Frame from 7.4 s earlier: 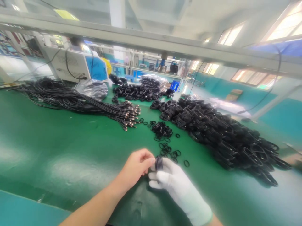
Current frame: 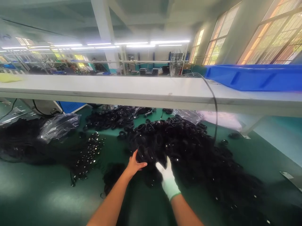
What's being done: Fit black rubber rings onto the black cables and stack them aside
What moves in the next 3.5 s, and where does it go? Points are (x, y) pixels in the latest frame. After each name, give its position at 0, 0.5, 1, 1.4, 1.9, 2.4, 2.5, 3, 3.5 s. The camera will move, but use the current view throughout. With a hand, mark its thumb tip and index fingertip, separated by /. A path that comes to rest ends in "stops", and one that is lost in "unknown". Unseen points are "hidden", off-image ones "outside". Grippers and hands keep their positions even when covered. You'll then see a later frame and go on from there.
bunch of coiled black cables: hidden (164, 132) (175, 122) hidden hidden hidden hidden hidden hidden
coiled black cable: hidden hidden hidden hidden (144, 165) (154, 151) (157, 159) (168, 152) hidden

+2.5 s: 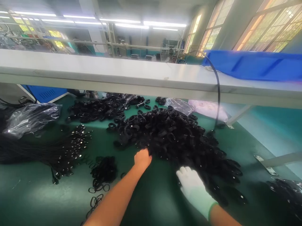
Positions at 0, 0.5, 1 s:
coiled black cable: (148, 151) (160, 144) hidden
left hand: (150, 157)/(149, 156) (160, 149)/(158, 150) (166, 146)/(164, 145)
right hand: (185, 184)/(177, 175) (182, 158)/(181, 156) (182, 144)/(181, 140)

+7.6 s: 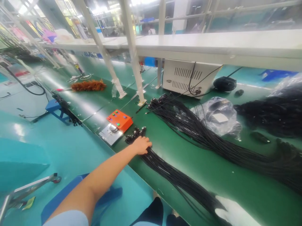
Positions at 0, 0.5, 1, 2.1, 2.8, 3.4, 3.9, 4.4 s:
bundle of long black cables: (176, 177) (182, 176) (203, 183) (228, 200) (226, 195) (239, 204) (225, 196) (235, 213)
left hand: (148, 152)/(150, 147) (146, 143)/(145, 142) (205, 163)/(203, 156) outside outside outside outside (214, 211)/(215, 210)
right hand: (221, 210)/(216, 200) outside/(241, 213) outside outside outside outside outside outside

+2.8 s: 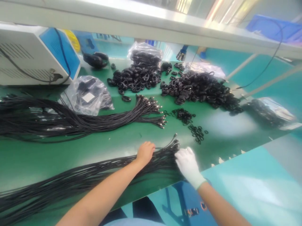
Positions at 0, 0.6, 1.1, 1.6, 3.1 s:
bundle of long black cables: (85, 179) (102, 172) (81, 182) (88, 191) (38, 205)
left hand: (155, 149)/(156, 150) (167, 145)/(167, 142) (165, 151)/(165, 149) (75, 206)/(80, 202) (39, 151)/(43, 147)
right hand: (178, 157)/(175, 156) (183, 166)/(179, 166) (179, 173)/(177, 169) (134, 178)/(131, 174) (111, 137)/(109, 125)

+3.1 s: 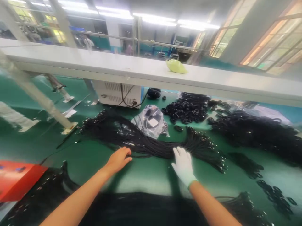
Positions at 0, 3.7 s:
bundle of long black cables: (151, 148) (144, 182)
left hand: (129, 159)/(130, 156) (81, 173)/(90, 164)
right hand: (176, 163)/(175, 150) (164, 177)/(162, 168)

